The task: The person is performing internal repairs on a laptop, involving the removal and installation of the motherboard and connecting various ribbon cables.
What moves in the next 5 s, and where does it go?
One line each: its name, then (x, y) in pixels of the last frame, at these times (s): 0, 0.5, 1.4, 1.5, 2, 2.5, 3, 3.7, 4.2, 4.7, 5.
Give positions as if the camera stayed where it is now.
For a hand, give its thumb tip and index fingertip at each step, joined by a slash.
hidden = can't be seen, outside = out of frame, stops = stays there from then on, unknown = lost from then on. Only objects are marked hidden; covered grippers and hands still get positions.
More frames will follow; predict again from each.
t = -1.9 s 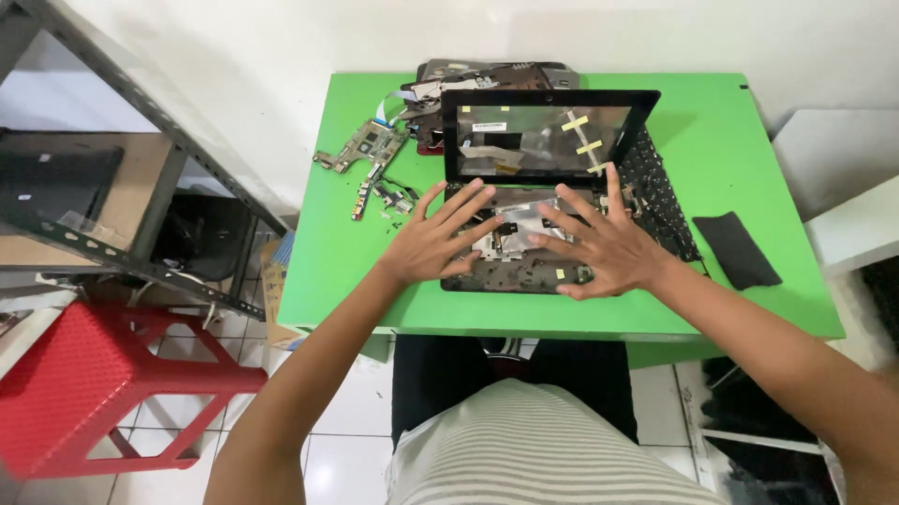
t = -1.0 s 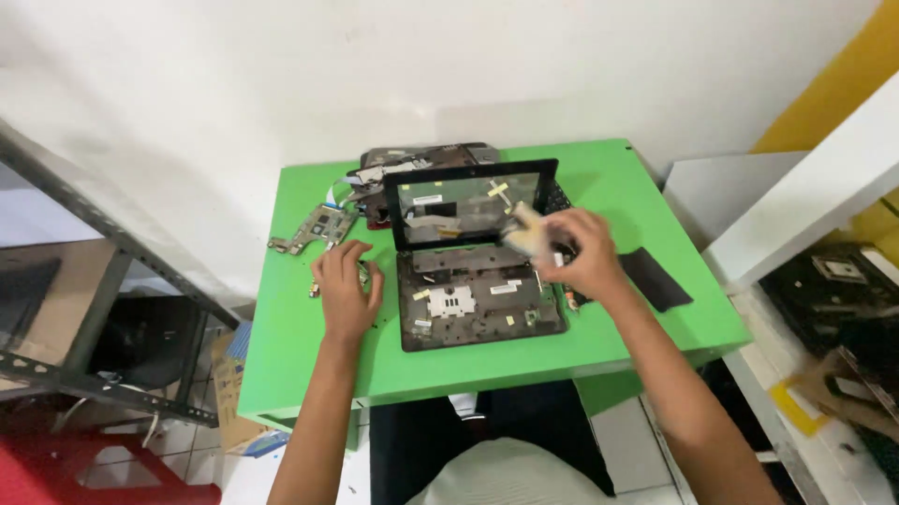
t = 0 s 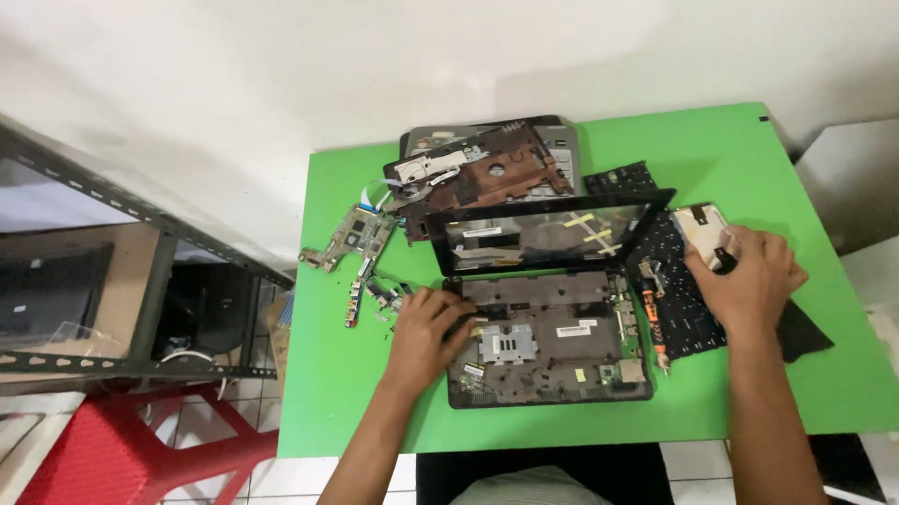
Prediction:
motherboard with white ribbon cables: (358, 234) (358, 234) (358, 234) (358, 234) (358, 234) (358, 234) (360, 226) (365, 297) (404, 338) (480, 310) (516, 325)
left hand: (476, 323)/(473, 308) (433, 302)/(435, 303) (458, 357)/(470, 352) (458, 359)/(469, 354) (452, 341)/(461, 340) (356, 235)/(328, 211) (386, 251)/(333, 208) (351, 263)/(348, 242) (372, 303)/(417, 305) (454, 263)/(482, 296) (524, 285)/(502, 304)
right hand: (688, 251)/(729, 237) (690, 249)/(729, 235) (702, 245)/(710, 242) (710, 247)/(711, 241) (726, 258)/(717, 261) (667, 306)/(657, 301) (677, 302)/(672, 294) (670, 303)/(663, 295) (677, 291)/(671, 284) (525, 350)/(535, 289) (547, 361)/(556, 325)

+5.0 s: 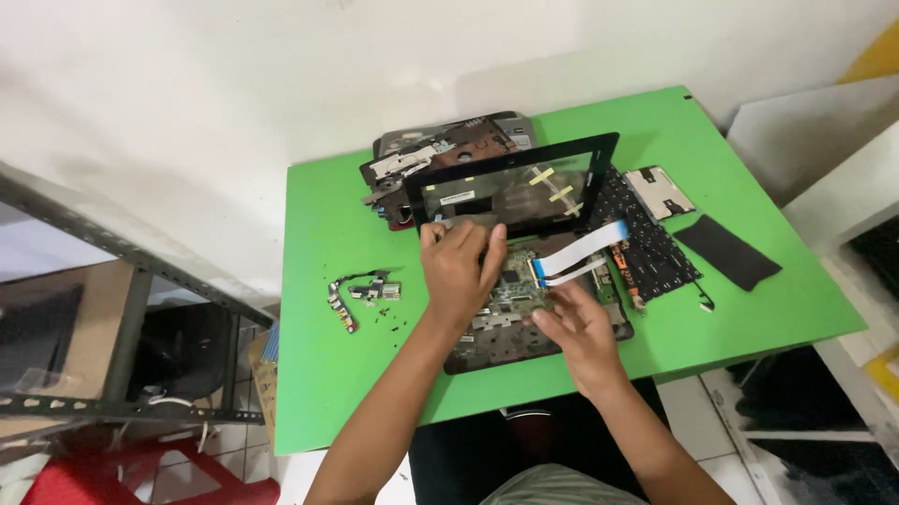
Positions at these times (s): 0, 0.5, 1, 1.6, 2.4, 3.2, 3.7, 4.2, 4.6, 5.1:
motherboard with white ribbon cables: (506, 283) (510, 287) (511, 287) (505, 295) (511, 295) (517, 289) (510, 293) (518, 288) (515, 291) (509, 307)
left hand: (508, 236)/(490, 260) (482, 219)/(483, 227) (479, 220)/(481, 244) (492, 232)/(481, 255) (492, 249)/(487, 263) (487, 240)/(488, 252) (526, 239)/(505, 257) (529, 336)/(521, 250) (519, 335)/(513, 255) (521, 344)/(516, 252)
right hand: (540, 319)/(543, 286) (546, 308)/(544, 296) (554, 304)/(549, 295) (552, 310)/(546, 293) (546, 315)/(542, 292) (555, 307)/(549, 297) (545, 310)/(541, 298) (551, 303)/(554, 289) (550, 308)/(549, 297) (536, 342)/(523, 272)

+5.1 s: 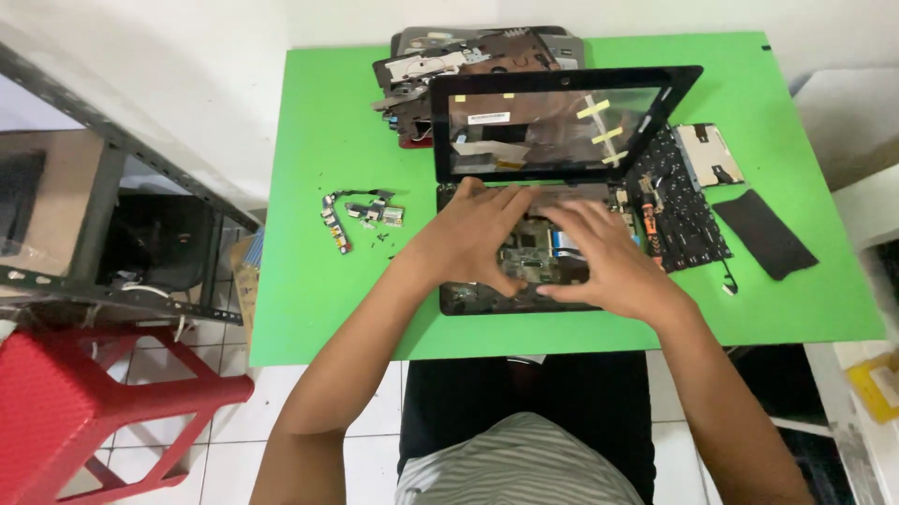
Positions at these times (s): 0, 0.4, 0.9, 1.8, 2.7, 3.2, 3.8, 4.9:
motherboard with white ribbon cables: (520, 252) (517, 255) (518, 231) (508, 243) (497, 261) stops
left hand: (524, 294)/(539, 192) (519, 292)/(538, 189) (451, 276)/(459, 269) (459, 322)/(464, 277) (465, 304)/(465, 285) (467, 302)/(466, 287) stops
right hand: (541, 294)/(542, 216) (523, 298)/(511, 225) (531, 272)/(519, 196) (525, 283)/(505, 210) (512, 300)/(489, 236) stops

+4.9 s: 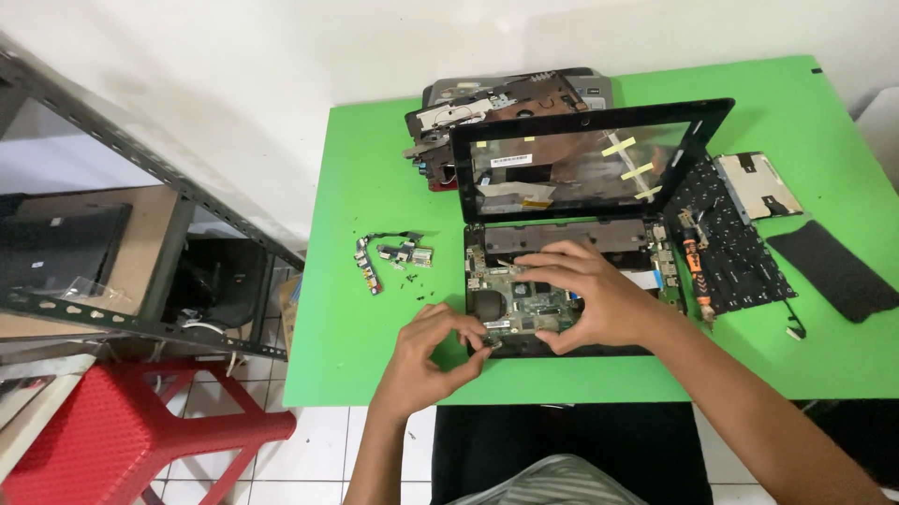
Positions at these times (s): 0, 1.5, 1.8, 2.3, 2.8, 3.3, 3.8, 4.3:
left hand: (490, 352)/(487, 338) (452, 260)/(453, 262) (457, 258)/(460, 257) (474, 256)/(460, 259) (471, 257)/(458, 262) (472, 260)/(456, 260) (472, 257)/(457, 252) (514, 328)/(514, 294)
right hand: (542, 338)/(515, 282) (536, 328)/(516, 280) (537, 329)/(513, 281) (526, 331)/(512, 284) (535, 331)/(526, 278) (539, 334)/(538, 271) (557, 330)/(554, 278) (558, 328)/(554, 276)

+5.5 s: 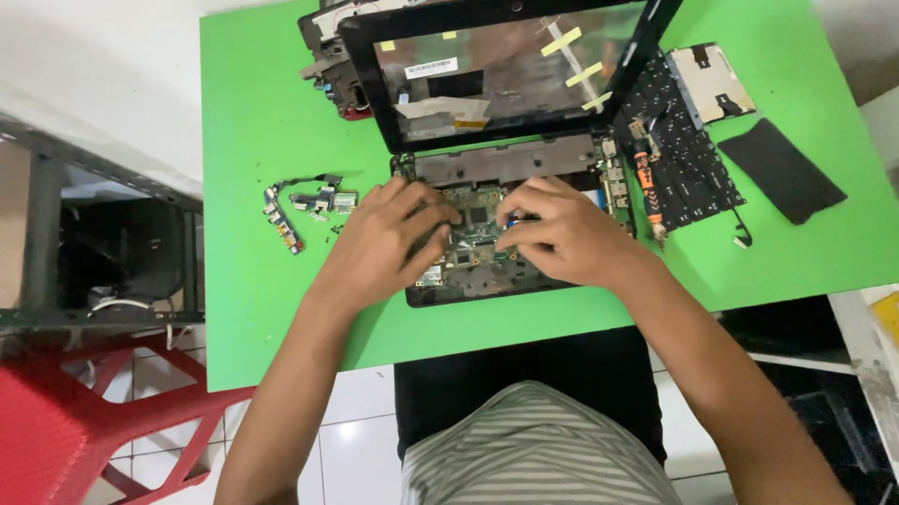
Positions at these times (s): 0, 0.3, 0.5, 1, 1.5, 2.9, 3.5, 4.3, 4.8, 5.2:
left hand: (452, 230)/(455, 224) (450, 293)/(428, 259) (432, 298)/(427, 264) (441, 286)/(430, 270) (437, 289)/(436, 280) (437, 285)/(431, 273) (435, 285)/(429, 276) (435, 283)/(427, 276) (433, 282)/(417, 261) (432, 284)/(422, 254)
right hand: (520, 225)/(500, 248) (537, 210)/(505, 237) (564, 188)/(529, 206) (551, 193)/(523, 210) (543, 198)/(524, 211) (450, 286)/(448, 271) (451, 282)/(451, 271) (453, 279)/(451, 270) (452, 279)/(451, 268) (450, 284)/(447, 255)

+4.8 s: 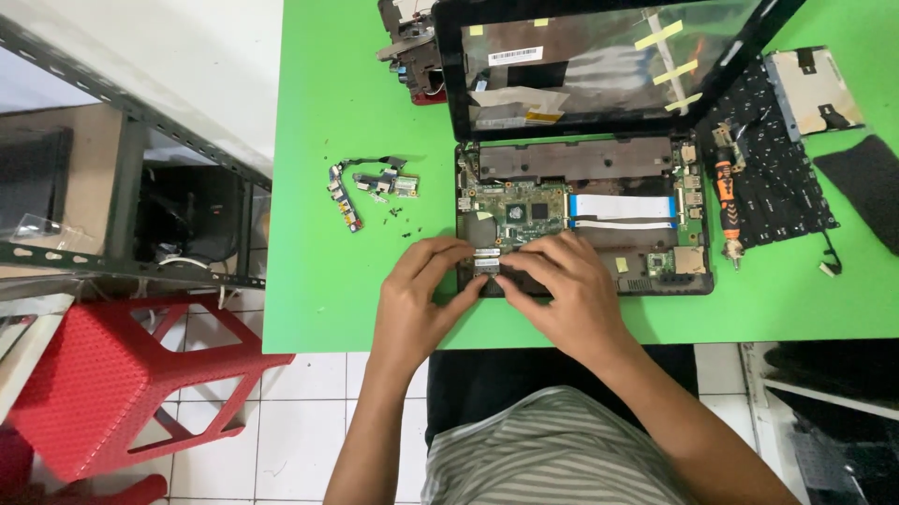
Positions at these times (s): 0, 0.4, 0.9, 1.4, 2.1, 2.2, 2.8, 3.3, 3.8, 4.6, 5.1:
orange and black screwdriver: (728, 206) (728, 206) (728, 206) (728, 206) (728, 206) (728, 206) (728, 206) (728, 206) (706, 219) (778, 201) (789, 203)
left hand: (485, 276)/(472, 254) (483, 278)/(476, 247) (483, 281)/(478, 251) (478, 282)/(478, 254) (477, 276)/(477, 255) (478, 278)/(476, 256) (477, 282)/(477, 255) (476, 283)/(485, 270) (391, 247)/(400, 239) (421, 268)/(424, 253) (431, 252)/(428, 245)
right hand: (503, 275)/(504, 264) (500, 280)/(500, 250) (497, 279)/(494, 257) (493, 274)/(494, 258) (492, 277)/(494, 257) (493, 278)/(494, 251) (631, 231)/(605, 232) (732, 215)/(738, 201) (712, 214)/(726, 208) (783, 194)/(789, 193) (785, 196)/(796, 188)

